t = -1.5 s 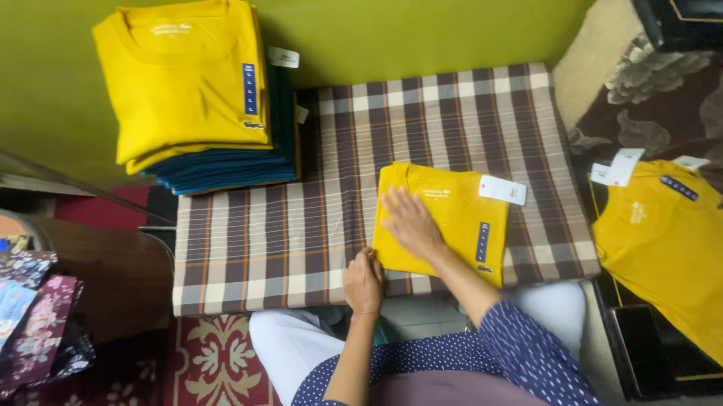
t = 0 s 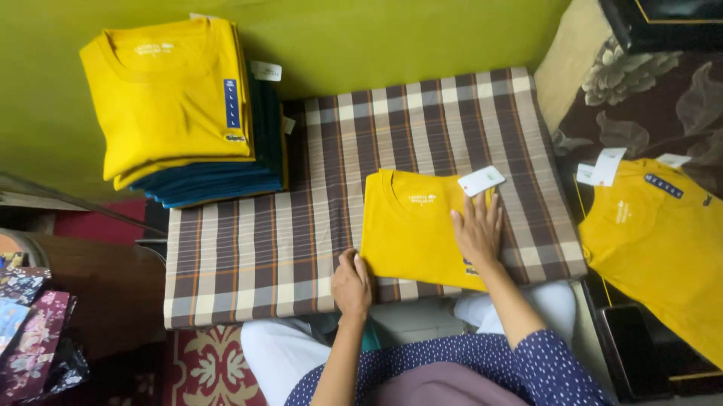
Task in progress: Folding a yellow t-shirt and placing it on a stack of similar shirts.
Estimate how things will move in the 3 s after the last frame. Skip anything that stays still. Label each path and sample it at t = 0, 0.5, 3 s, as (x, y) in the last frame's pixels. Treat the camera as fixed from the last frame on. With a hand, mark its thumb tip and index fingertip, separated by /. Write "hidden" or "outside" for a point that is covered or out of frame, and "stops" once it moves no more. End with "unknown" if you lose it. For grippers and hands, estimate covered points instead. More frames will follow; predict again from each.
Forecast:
folded yellow t-shirt: (427, 229) (427, 229) (185, 131)
left hand: (355, 257)/(352, 252) (376, 205)/(366, 215) (190, 77)/(189, 78)
right hand: (453, 212)/(468, 194) (466, 226)/(495, 209) (222, 88)/(216, 71)

